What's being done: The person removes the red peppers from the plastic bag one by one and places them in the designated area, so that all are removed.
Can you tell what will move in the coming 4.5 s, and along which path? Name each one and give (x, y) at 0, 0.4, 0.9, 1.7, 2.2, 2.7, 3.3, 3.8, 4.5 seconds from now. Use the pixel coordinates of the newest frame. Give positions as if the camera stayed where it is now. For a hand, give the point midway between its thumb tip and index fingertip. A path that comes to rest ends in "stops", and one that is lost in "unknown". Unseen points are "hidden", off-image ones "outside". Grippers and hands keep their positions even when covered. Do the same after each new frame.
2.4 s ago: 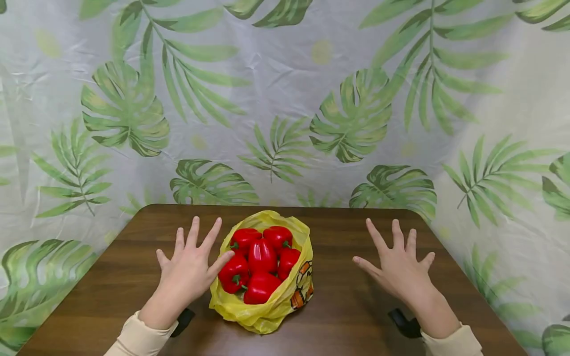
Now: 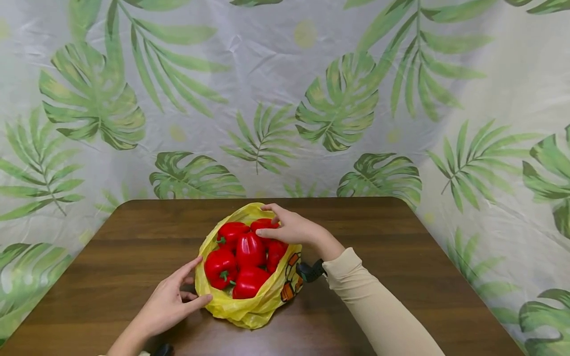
red bell pepper: (250, 250) (250, 250) (250, 250) (249, 254) (249, 255) (250, 254) (250, 251) (251, 245) (262, 231)
right hand: (263, 219) (256, 219) (247, 229) (242, 240) (243, 243) (244, 243) (245, 237) (245, 230) (257, 218)

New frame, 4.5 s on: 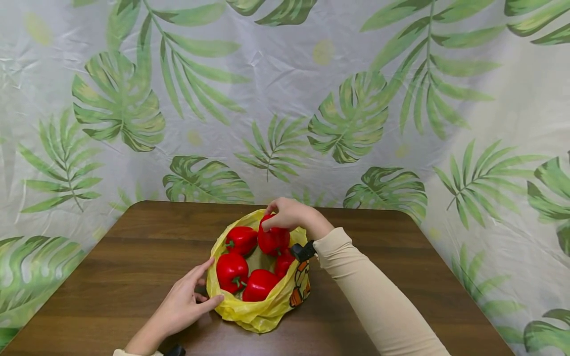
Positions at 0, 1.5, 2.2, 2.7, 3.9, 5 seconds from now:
red bell pepper: (273, 235) (323, 222) (337, 238) (335, 243) (333, 241) (327, 236)
right hand: (269, 223) (321, 209) (335, 223) (333, 228) (333, 224) (334, 212)

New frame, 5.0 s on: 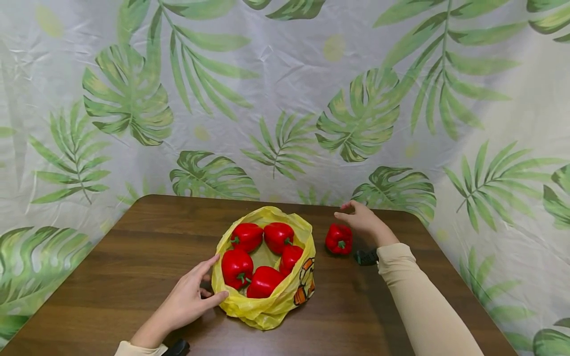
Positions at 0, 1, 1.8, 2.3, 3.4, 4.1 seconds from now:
right hand: (340, 211) (313, 202) (284, 212) (277, 218) (273, 227) (273, 229)

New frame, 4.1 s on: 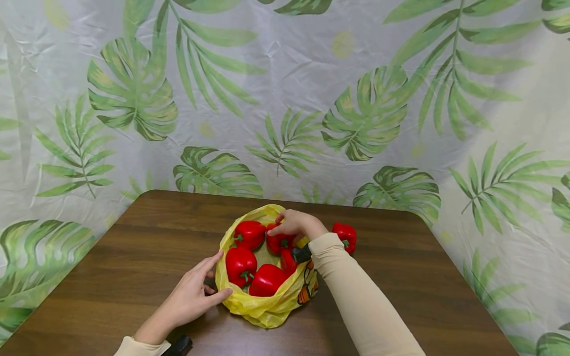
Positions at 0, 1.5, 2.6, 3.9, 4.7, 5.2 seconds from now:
red bell pepper: (280, 238) (283, 225) (307, 221) (348, 218) (371, 225) (376, 230)
right hand: (276, 228) (282, 212) (307, 209) (350, 207) (374, 213) (379, 218)

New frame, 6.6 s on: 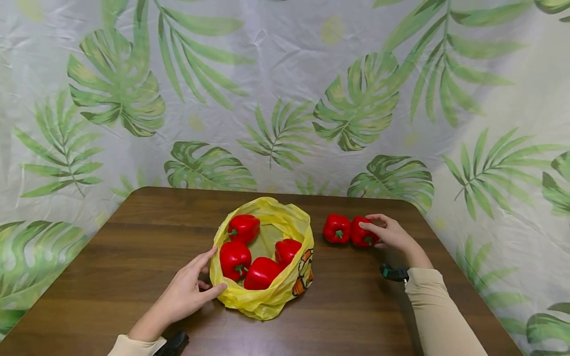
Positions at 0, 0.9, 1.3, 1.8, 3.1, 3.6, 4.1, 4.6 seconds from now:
right hand: (366, 220) (360, 221) (361, 220) (362, 197) (280, 219) (274, 238) (279, 244) (276, 244)

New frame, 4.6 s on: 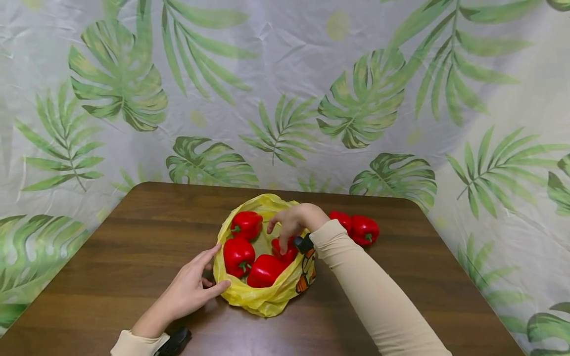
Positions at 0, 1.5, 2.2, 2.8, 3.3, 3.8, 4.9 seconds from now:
red bell pepper: (284, 248) (273, 233) (279, 227) (290, 221) (309, 212) (331, 208) (389, 215)
right hand: (279, 242) (269, 220) (274, 215) (286, 208) (306, 199) (329, 196) (390, 199)

